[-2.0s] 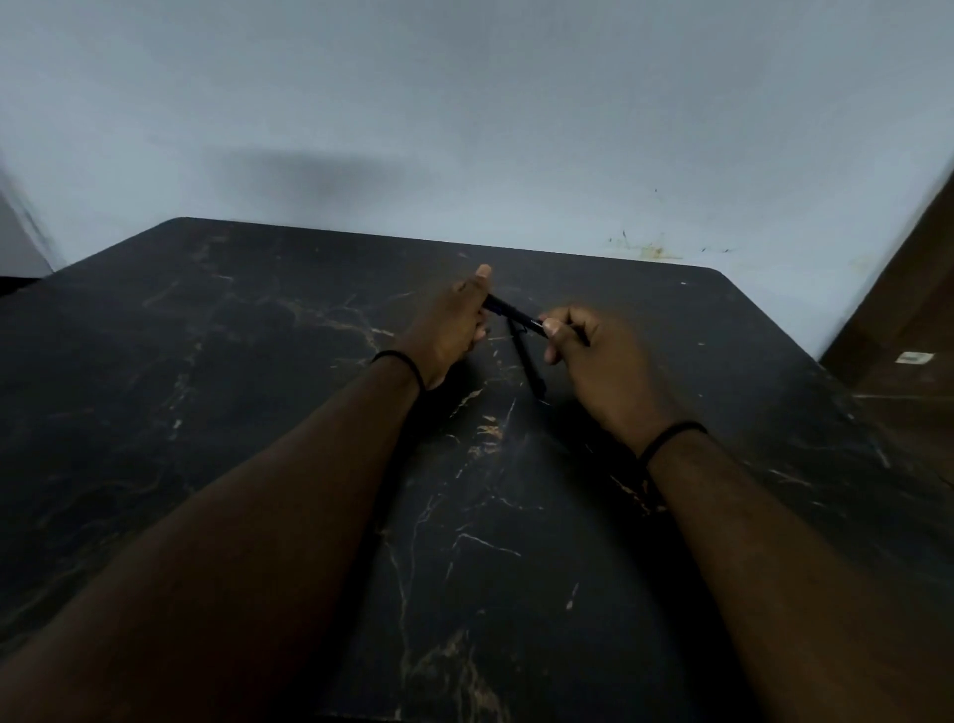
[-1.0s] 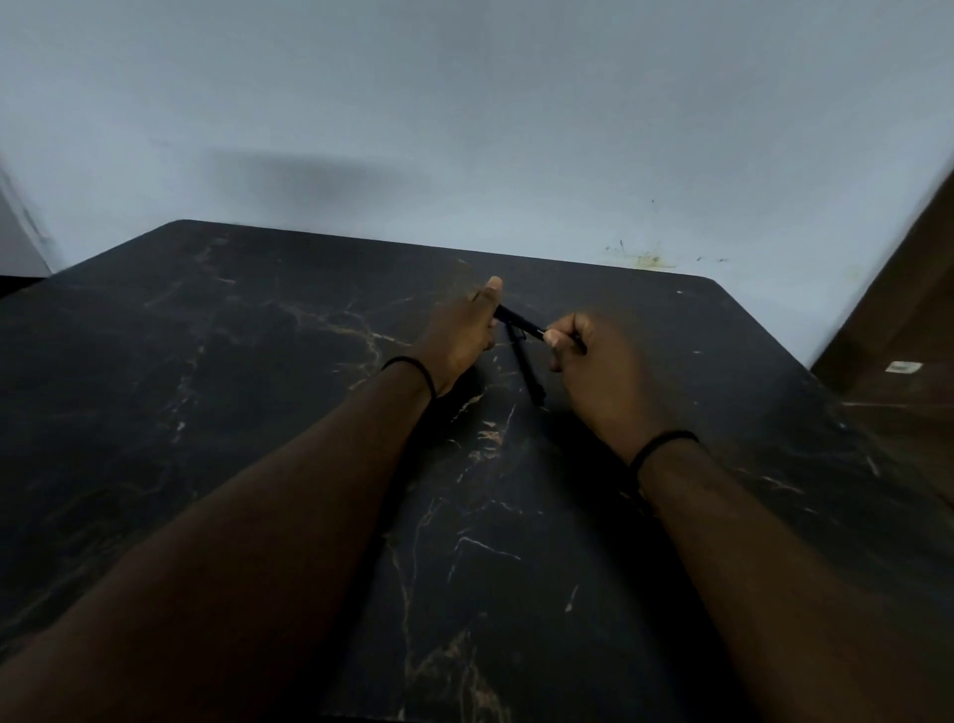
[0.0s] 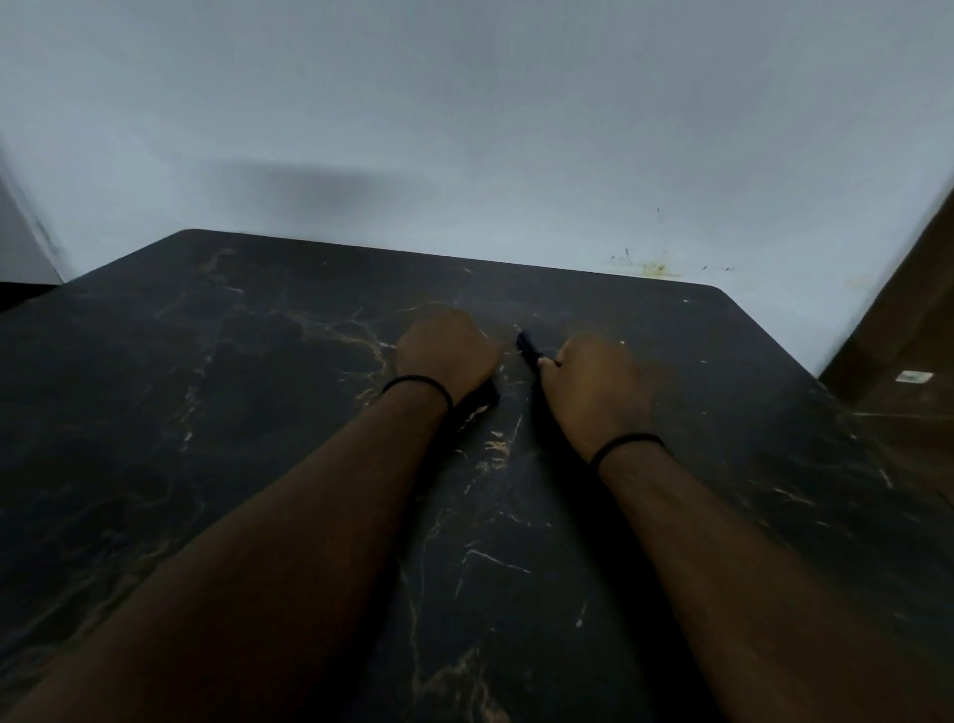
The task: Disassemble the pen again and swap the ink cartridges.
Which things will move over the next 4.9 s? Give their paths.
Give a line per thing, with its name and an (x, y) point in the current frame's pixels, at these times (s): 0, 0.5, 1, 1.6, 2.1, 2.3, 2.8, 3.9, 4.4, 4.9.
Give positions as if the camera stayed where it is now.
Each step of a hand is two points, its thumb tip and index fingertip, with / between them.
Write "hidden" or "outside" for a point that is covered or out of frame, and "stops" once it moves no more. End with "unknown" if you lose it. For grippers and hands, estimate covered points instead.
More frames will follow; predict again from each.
black pen barrel: (489, 392) (491, 354) (494, 359) (550, 335) (556, 314) (543, 331) (537, 332) (575, 320) (550, 324) (554, 326)
dark blue pen cap: (492, 320) (478, 307) (478, 306) (567, 272) (528, 281) (510, 312) hidden hidden hidden hidden
blue-tipped pen grip section: hidden hidden hidden hidden hidden hidden hidden (551, 282) (529, 285) (526, 287)
left hand: (485, 334)/(469, 353) (491, 322)/(473, 349) (489, 322)/(475, 350) (546, 316)/(540, 338) (511, 250)/(517, 305) (504, 259)/(497, 319) (490, 261)/(492, 318) (513, 268)/(529, 277) (532, 293)/(549, 304) (528, 289)/(544, 298)
right hand: (545, 352)/(564, 374) (576, 326)/(594, 376) (533, 362)/(552, 383) (568, 307)/(555, 342) (543, 322)/(541, 311) (528, 330)/(525, 331) (515, 317)/(556, 371) (574, 312)/(560, 334) (552, 313)/(531, 347) (559, 314)/(536, 340)

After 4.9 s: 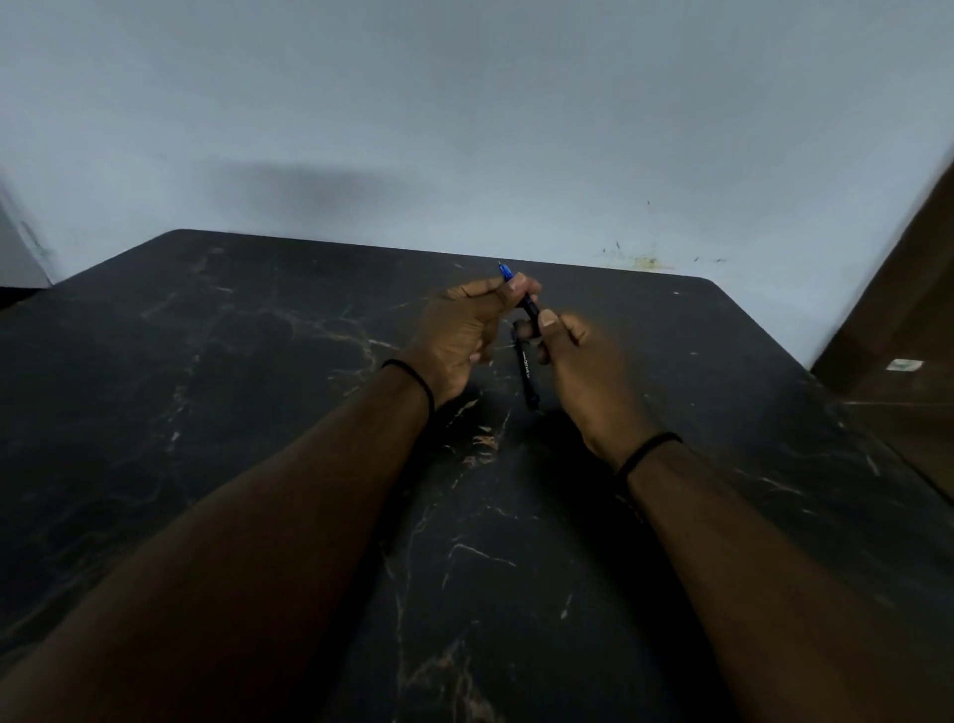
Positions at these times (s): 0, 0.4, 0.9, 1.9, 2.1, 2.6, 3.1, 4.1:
black pen barrel: (540, 319) (538, 321) (540, 322) (550, 327) (546, 332) (563, 338) (578, 334) (557, 314)
blue-tipped pen grip section: (513, 280) (511, 282) (512, 285) (513, 288) (516, 289) (480, 269) hidden hidden
blue ink cartridge: hidden hidden hidden hidden hidden (517, 303) (542, 307) (696, 239)
left hand: (514, 283)/(531, 292) (514, 288)/(528, 295) (516, 289)/(529, 296) (518, 291)/(533, 300) (519, 291)/(533, 301) (481, 256)/(498, 279) (481, 334)/(468, 345) (568, 322)/(537, 348)
right hand: (546, 307)/(524, 333) (541, 312)/(519, 337) (541, 313)/(526, 336) (535, 317)/(534, 332) (520, 323)/(537, 314) (540, 322)/(540, 339) (555, 323)/(560, 340) (691, 240)/(687, 249)

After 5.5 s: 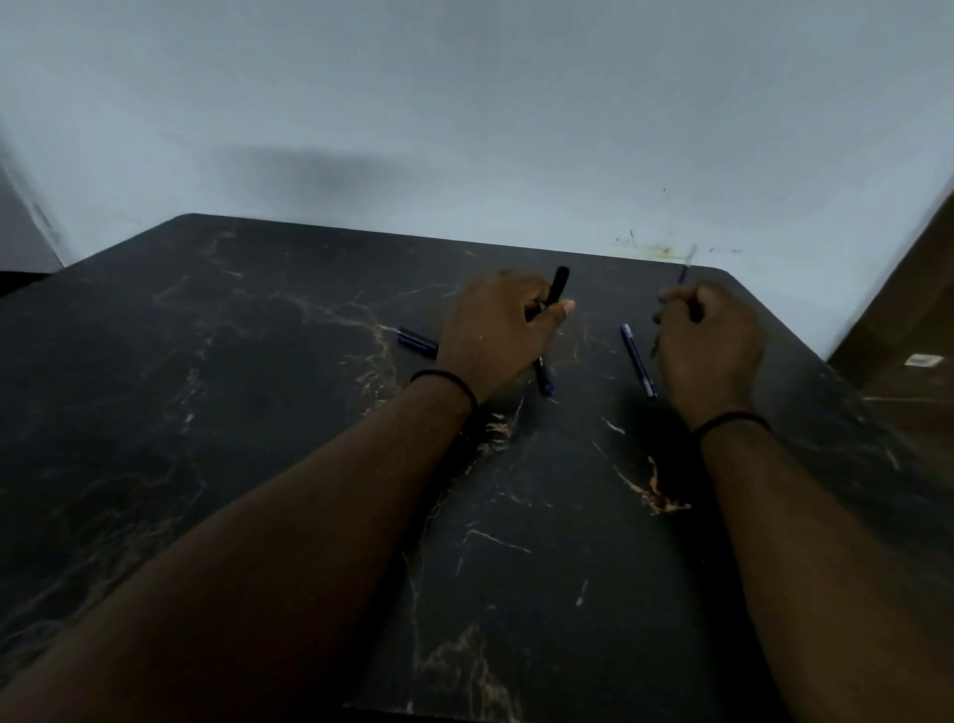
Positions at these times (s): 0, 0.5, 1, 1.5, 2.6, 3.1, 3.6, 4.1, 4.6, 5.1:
blue ink cartridge: (677, 291) (649, 338) (646, 337) (643, 336) hidden hidden hidden hidden hidden hidden
blue ink cartridge: (638, 361) (638, 361) (638, 361) (626, 346) (620, 344) (604, 345) (621, 292) (652, 246) (658, 239) (604, 251)
left hand: (566, 297)/(535, 323) (568, 296)/(541, 319) (568, 297)/(544, 317) (567, 298)/(540, 323) (569, 301)/(542, 325) (568, 300)/(542, 325) (566, 299)/(536, 327) (560, 298)/(540, 311) (568, 309)/(559, 302) (567, 305)/(558, 311)
right hand: (677, 300)/(661, 297) (664, 349)/(657, 355) (657, 342)/(654, 349) (628, 347)/(649, 344) (612, 345)/(632, 338) (606, 342)/(620, 363) (607, 305)/(619, 334) (628, 263)/(639, 268) (635, 254)/(643, 253) (584, 274)/(588, 271)

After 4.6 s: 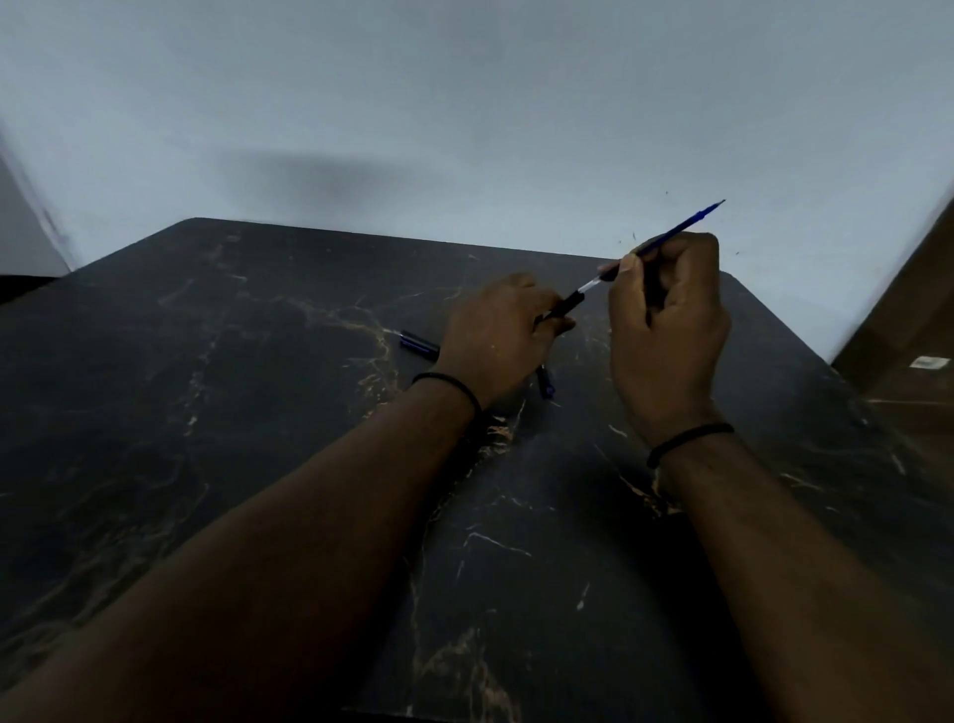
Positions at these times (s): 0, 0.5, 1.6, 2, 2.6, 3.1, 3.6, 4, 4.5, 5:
black pen barrel: (562, 307) (563, 303) (595, 314) (591, 316) (581, 334) (569, 340) (574, 337) (578, 326) stops
blue-tipped pen grip section: hidden hidden (512, 352) (500, 325) (481, 283) (494, 278) (517, 281) (545, 293) stops
blue ink cartridge: (651, 244) (599, 258) (627, 251) (622, 252) (539, 310) (526, 316) (541, 314) hidden hidden hidden
left hand: (568, 312)/(559, 306) (567, 308)/(558, 315) (486, 308)/(467, 324) (503, 330)/(485, 334) (469, 267)/(489, 286) (480, 267)/(500, 283) (504, 271)/(517, 290) (535, 280)/(535, 300) (542, 286)/(539, 301) (543, 288)/(545, 302)
right hand: (635, 258)/(642, 257) (583, 278)/(588, 275) (605, 280)/(606, 287) (599, 281)/(602, 290) (552, 325)/(548, 325) (542, 336)/(542, 346) (551, 330)/(548, 333) (556, 324)/(558, 318) (563, 317)/(557, 321) (563, 316)/(571, 336)

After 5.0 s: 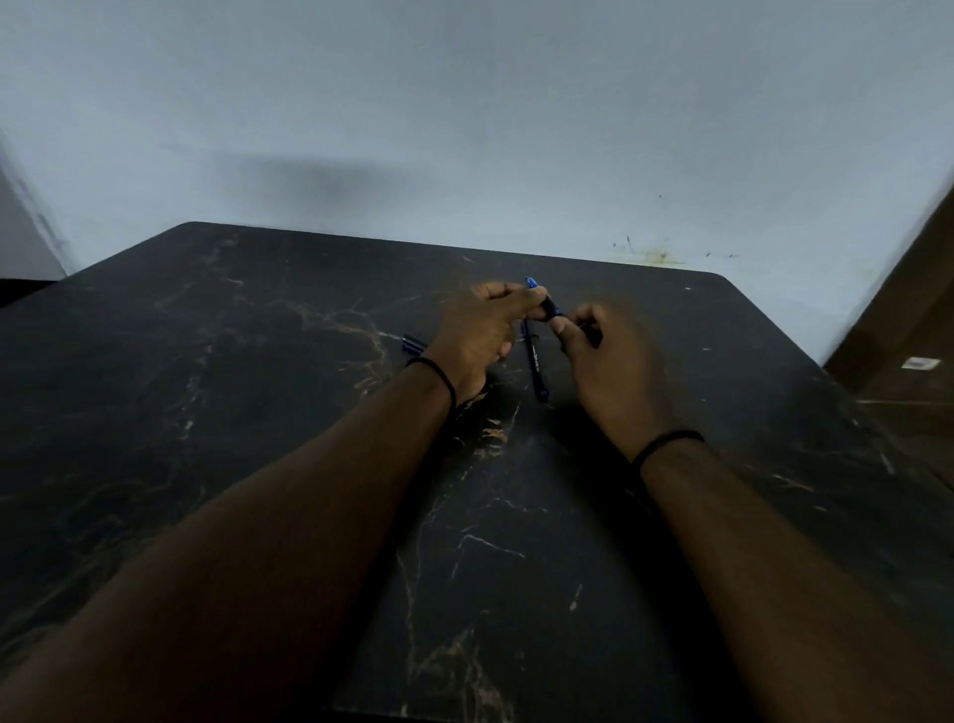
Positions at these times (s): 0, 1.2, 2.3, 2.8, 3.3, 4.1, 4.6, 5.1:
black pen barrel: (577, 326) (568, 331) (570, 330) (571, 329) (571, 328) (569, 320) (560, 325) (549, 337)
dark blue pen cap: (413, 346) (413, 346) (413, 346) (413, 346) (413, 346) hidden hidden (473, 297)
blue-tipped pen grip section: (541, 295) (536, 296) (534, 294) (535, 294) (533, 294) (533, 281) (521, 290) (509, 311)
left hand: (537, 291)/(539, 305) (532, 292)/(536, 303) (531, 291)/(535, 302) (531, 292)/(536, 303) (538, 285)/(534, 304) (455, 255)/(446, 309) (433, 322)/(417, 321) (460, 282)/(469, 283)
right hand: (557, 319)/(565, 339) (544, 335)/(563, 335) (558, 317)/(556, 348) (554, 318)/(558, 336) (553, 321)/(562, 335) (567, 305)/(552, 336) (554, 313)/(545, 339) (535, 330)/(540, 351)

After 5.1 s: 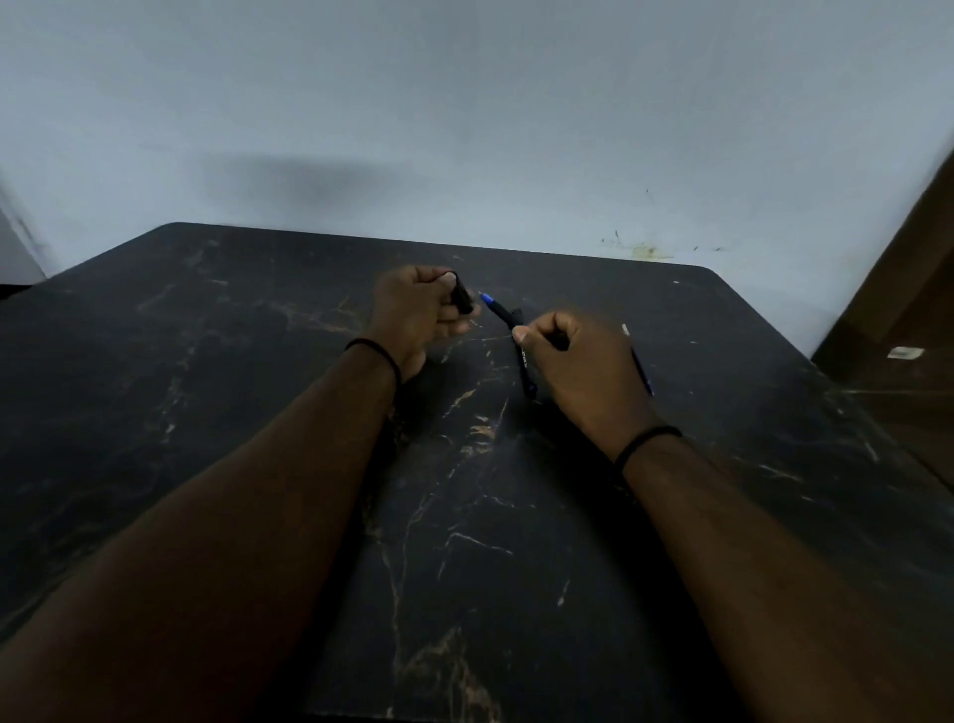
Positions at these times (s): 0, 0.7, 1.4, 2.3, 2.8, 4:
black pen barrel: (535, 332) (531, 335) (545, 329) (483, 371) (495, 370) (495, 370)
dark blue pen cap: (459, 294) (478, 292) (507, 306) (468, 311) (491, 323) (491, 323)
left hand: (446, 279)/(455, 279) (460, 278)/(470, 281) (497, 285)/(491, 297) (468, 282)/(468, 298) (490, 285)/(475, 312) (502, 320)/(468, 346)
right hand: (522, 325)/(527, 347) (517, 333)/(526, 345) (526, 330)/(539, 339) (556, 316)/(541, 339) (554, 315)/(543, 344) (568, 316)/(558, 341)

